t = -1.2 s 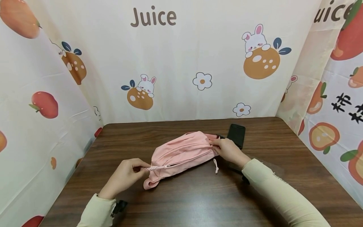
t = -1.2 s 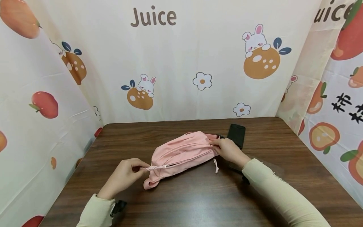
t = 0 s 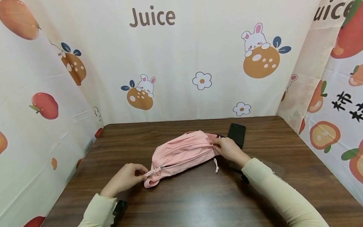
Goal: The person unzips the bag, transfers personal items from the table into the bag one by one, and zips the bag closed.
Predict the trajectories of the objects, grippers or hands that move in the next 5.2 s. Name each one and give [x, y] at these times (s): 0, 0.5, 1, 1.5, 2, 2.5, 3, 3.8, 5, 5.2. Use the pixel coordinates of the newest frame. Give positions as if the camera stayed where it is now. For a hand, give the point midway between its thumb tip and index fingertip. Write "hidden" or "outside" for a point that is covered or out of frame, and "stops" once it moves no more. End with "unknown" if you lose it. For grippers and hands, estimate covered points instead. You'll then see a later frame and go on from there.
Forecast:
left hand: [147, 177] [149, 175] [161, 161] [177, 161] [177, 162] [176, 164] [176, 160] [178, 153] stops
right hand: [212, 145] [211, 145] [211, 146] [211, 146] [211, 146] [211, 146] [211, 144] [211, 141] [246, 147] [251, 151]

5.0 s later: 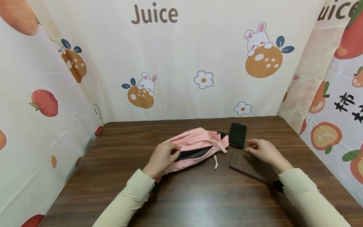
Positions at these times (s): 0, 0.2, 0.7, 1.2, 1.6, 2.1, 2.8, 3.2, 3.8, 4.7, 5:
long brown wallet: [256, 168] [256, 168] [257, 169] [257, 169] [257, 169] [256, 167] [246, 158] [238, 158] [226, 168] [212, 174] [210, 170]
right hand: [247, 147] [252, 151] [257, 158] [258, 162] [259, 163] [258, 159] [253, 151] [244, 150] [232, 161] [216, 165] [214, 161]

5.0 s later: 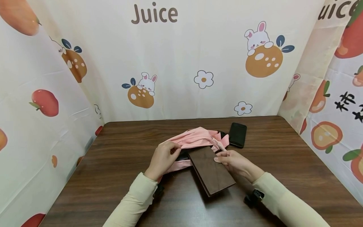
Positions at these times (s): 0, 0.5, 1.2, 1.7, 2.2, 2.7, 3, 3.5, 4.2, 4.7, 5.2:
long brown wallet: [210, 170] [208, 164] [206, 162] [205, 162] [199, 158] [194, 156] [193, 156] [192, 156] [189, 155] hidden hidden
right hand: [214, 161] [213, 157] [212, 155] [212, 157] [210, 154] [205, 151] [203, 151] [203, 155] [195, 150] [189, 148] [188, 148]

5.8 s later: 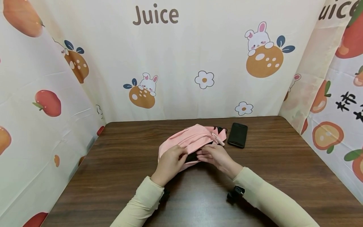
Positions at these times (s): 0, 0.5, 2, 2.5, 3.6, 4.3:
left hand: [186, 156] [185, 155] [166, 162] stops
right hand: [201, 150] [201, 153] [165, 175] [164, 176] [167, 176] [173, 172]

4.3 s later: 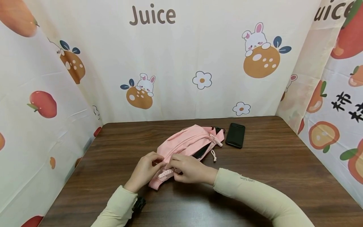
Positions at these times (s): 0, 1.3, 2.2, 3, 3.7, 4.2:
right hand: [171, 173] [184, 161] [183, 162] [192, 157] [204, 151] [212, 149]

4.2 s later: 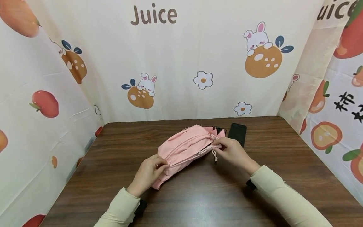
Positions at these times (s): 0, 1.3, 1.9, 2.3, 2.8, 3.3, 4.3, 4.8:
left hand: [168, 168] [166, 169] [165, 169] [165, 169] [164, 169] [163, 169] [166, 167] [175, 161]
right hand: [213, 149] [228, 140] [232, 140] [232, 145] [230, 156] [228, 160] [225, 155] [224, 141]

